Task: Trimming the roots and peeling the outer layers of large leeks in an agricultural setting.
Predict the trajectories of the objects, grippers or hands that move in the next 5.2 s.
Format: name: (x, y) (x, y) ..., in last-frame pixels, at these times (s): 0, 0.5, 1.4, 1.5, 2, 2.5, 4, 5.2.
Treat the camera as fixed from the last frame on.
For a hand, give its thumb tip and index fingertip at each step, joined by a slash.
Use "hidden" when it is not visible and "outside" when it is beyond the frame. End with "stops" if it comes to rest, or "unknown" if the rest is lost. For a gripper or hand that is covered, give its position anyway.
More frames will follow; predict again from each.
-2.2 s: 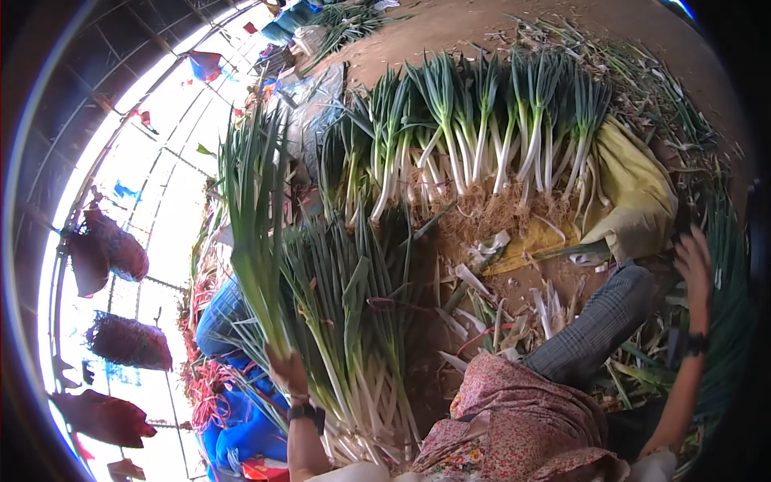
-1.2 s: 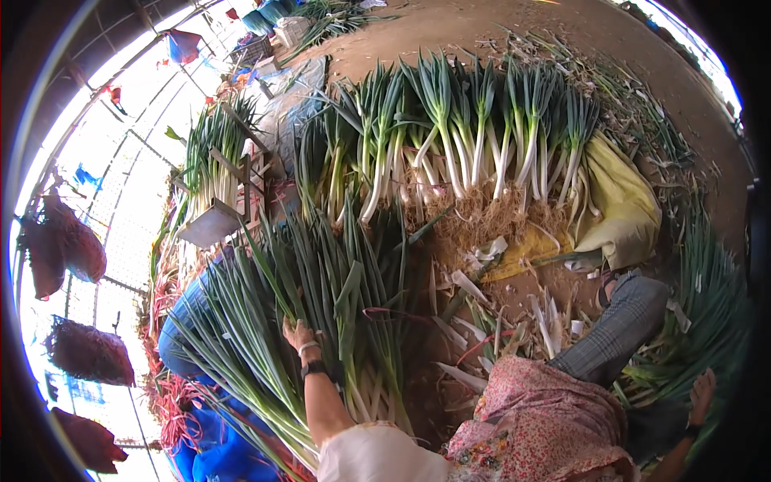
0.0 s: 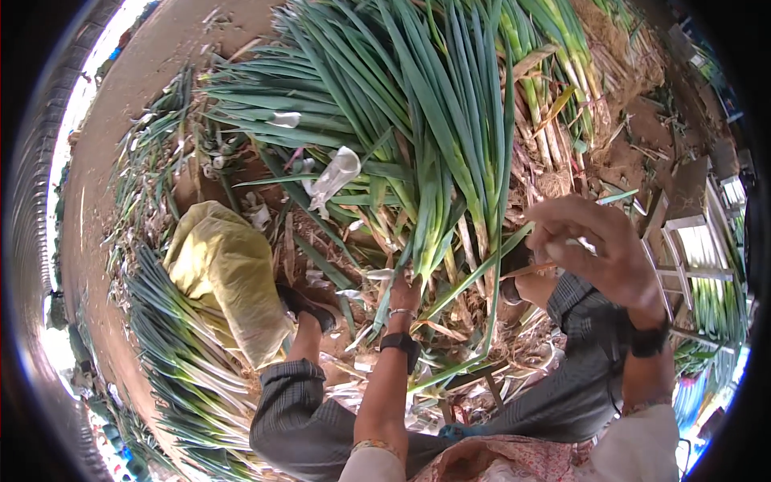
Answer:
large leek with long green leaves: (430, 229) (541, 240) (625, 207) (648, 220) (663, 246) (655, 231) (642, 219) (699, 253)
left hand: (419, 274)/(408, 270) (516, 275)/(512, 263) (574, 261)/(556, 236) (604, 268)/(586, 246) (486, 292)/(486, 286) (592, 292)/(588, 270) (354, 468)/outside (568, 348)/(566, 307)
right hand: (548, 248)/(532, 212) (545, 278)/(539, 248) (629, 239)/(607, 165) (647, 218)/(632, 172) (639, 238)/(634, 195) (655, 197)/(650, 177) (667, 170)/(657, 150) (737, 242)/(713, 159)

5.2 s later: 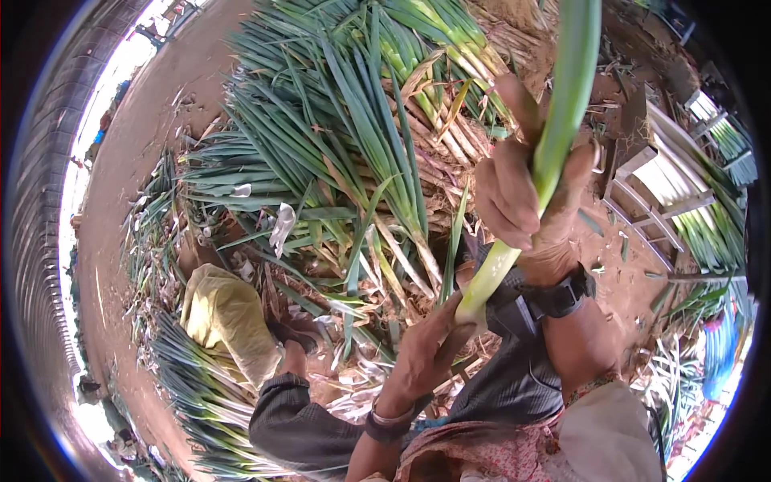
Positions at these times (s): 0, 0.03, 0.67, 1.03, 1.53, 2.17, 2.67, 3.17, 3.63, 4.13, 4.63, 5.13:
large leek with long green leaves: (534, 199) (526, 199) (518, 200) (514, 198) (569, 191) (551, 195) (551, 192) (552, 164) (555, 179) (546, 174) (585, 190) (552, 180)
slender leek with broken top: hidden hidden hidden hidden hidden hidden hidden hidden hidden (364, 264) (376, 248) (349, 291)
left hand: (457, 333)/(443, 295) (462, 333)/(448, 296) (456, 285)/(445, 261) (411, 329)/(405, 311) (226, 414)/(219, 404) (472, 336)/(491, 330) (316, 371)/(337, 387) (249, 461)/(254, 458) (428, 406)/(416, 373) (335, 465)/(329, 444) (397, 271)/(384, 272) (332, 295)/(361, 280)
right hand: (584, 155)/(490, 85) (571, 155)/(479, 85) (522, 136)/(467, 125) (527, 124)/(466, 111) (600, 104)/(570, 84) (600, 134)/(508, 64) (583, 107)/(565, 91) (560, 91)/(546, 84) (566, 105)/(547, 95) (547, 95)/(542, 100) (588, 128)/(571, 114) (535, 139)/(524, 126)

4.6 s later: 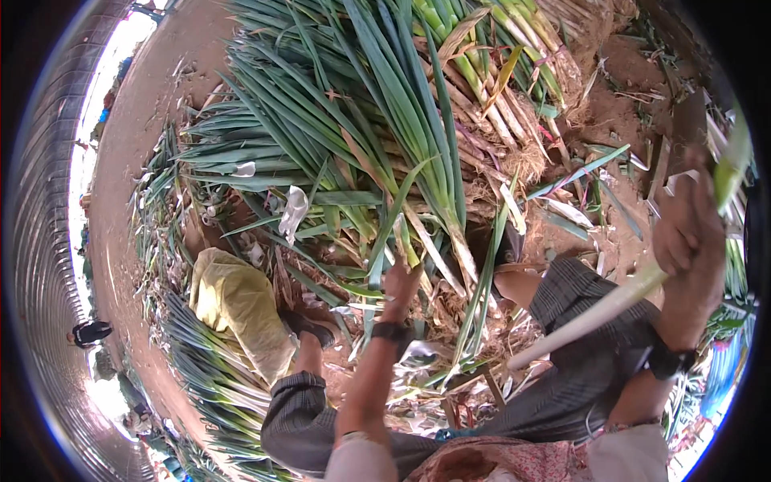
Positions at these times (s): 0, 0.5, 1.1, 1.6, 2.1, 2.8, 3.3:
large leek with long green leaves: (681, 247) (668, 245) (434, 314) (479, 295) (575, 232) (585, 255) (642, 176)
slender leek with broken top: (404, 241) (387, 349) (450, 428) (472, 384) (497, 350) (531, 376) (568, 422)
left hand: (424, 263)/(409, 262) (357, 322)/(391, 297) (411, 358)/(417, 328) (392, 328)/(397, 318) (379, 332)/(352, 307) (479, 354)/(461, 343) outside/(291, 462)
right hand: (703, 176)/(681, 144) (666, 187)/(647, 156) (403, 376)/(397, 335) (446, 336)/(444, 308) (505, 263)/(513, 244) (525, 297)/(506, 266) (622, 133)/(614, 145)

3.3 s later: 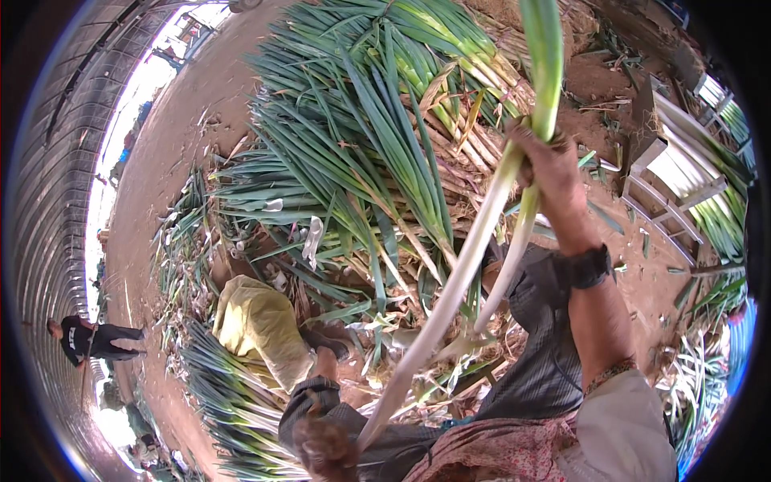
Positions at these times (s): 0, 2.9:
slender leek with broken top: (464, 265) (331, 454)
left hand: (303, 440)/(301, 418) (354, 461)/(321, 449)

